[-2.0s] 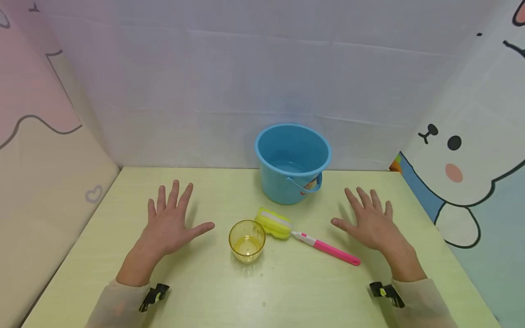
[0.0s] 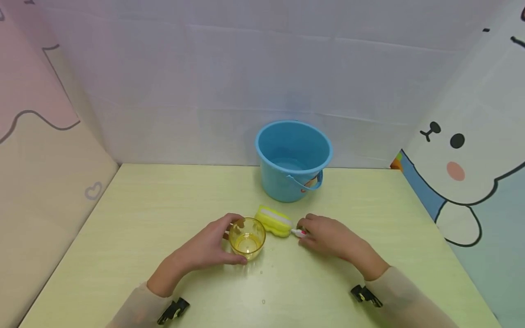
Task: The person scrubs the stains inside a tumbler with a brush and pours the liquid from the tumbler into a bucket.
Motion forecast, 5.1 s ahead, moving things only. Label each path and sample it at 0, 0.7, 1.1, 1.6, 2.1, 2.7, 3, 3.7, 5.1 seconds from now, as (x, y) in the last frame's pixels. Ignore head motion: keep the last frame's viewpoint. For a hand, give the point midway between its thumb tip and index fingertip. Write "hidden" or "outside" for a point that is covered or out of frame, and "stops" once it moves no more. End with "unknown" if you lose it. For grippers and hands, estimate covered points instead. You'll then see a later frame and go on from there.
yellow sponge brush with pink handle: (299, 233) (306, 218) (317, 206) (316, 201) (296, 204) (280, 212) (270, 218) (265, 224) (265, 229)
clear yellow tumbler: (247, 239) (248, 238) (249, 238) (252, 237) (257, 237) (262, 238) stops
left hand: (244, 240) (245, 240) (246, 239) (249, 238) (254, 236) (260, 239) stops
right hand: (299, 237) (309, 223) (325, 212) (328, 205) (311, 200) (293, 207) (284, 210) (274, 211) (278, 218)

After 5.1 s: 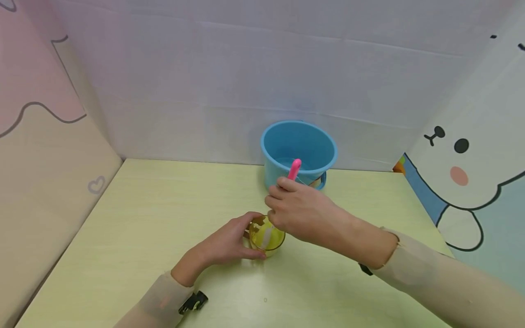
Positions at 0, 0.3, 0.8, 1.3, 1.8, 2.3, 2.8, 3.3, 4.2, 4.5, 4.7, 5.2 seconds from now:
yellow sponge brush with pink handle: (271, 228) (269, 228) (267, 226) (270, 217) (276, 214) (279, 217) (277, 220) (273, 222) (269, 218) (273, 216) (275, 217) (277, 219)
right hand: (283, 218) (281, 217) (280, 212) (284, 206) (291, 205) (293, 209) (293, 212) (288, 213) (284, 209) (288, 208) (290, 209) (293, 213)

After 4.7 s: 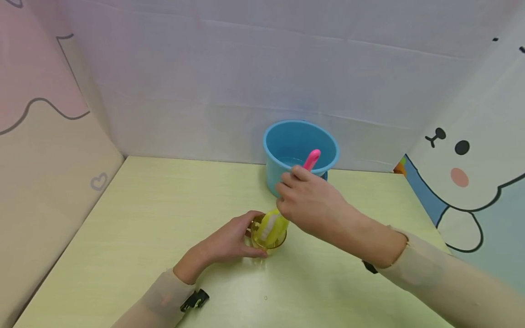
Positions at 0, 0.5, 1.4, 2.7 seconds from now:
yellow sponge brush with pink handle: (277, 216) (279, 218) (277, 218) (285, 206)

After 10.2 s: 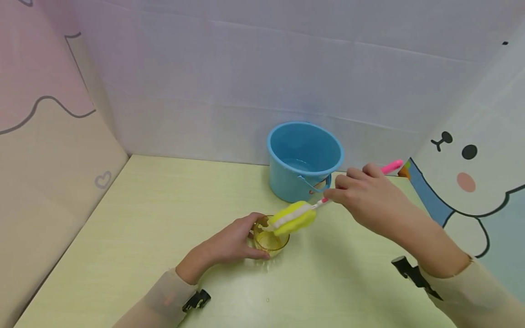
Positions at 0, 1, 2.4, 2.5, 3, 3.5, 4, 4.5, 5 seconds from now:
yellow sponge brush with pink handle: (318, 204) (331, 205) (361, 214) (362, 215) (359, 221) (353, 226) stops
right hand: (334, 202) (343, 207) (368, 218) (368, 220) (365, 225) (358, 228) (354, 230) stops

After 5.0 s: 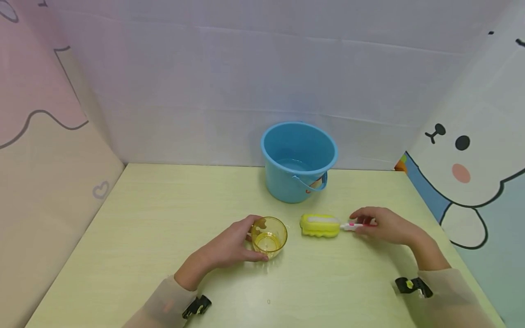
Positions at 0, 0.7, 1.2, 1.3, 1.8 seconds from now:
right hand: (351, 225) (351, 190) (346, 162) (344, 157) (339, 142)

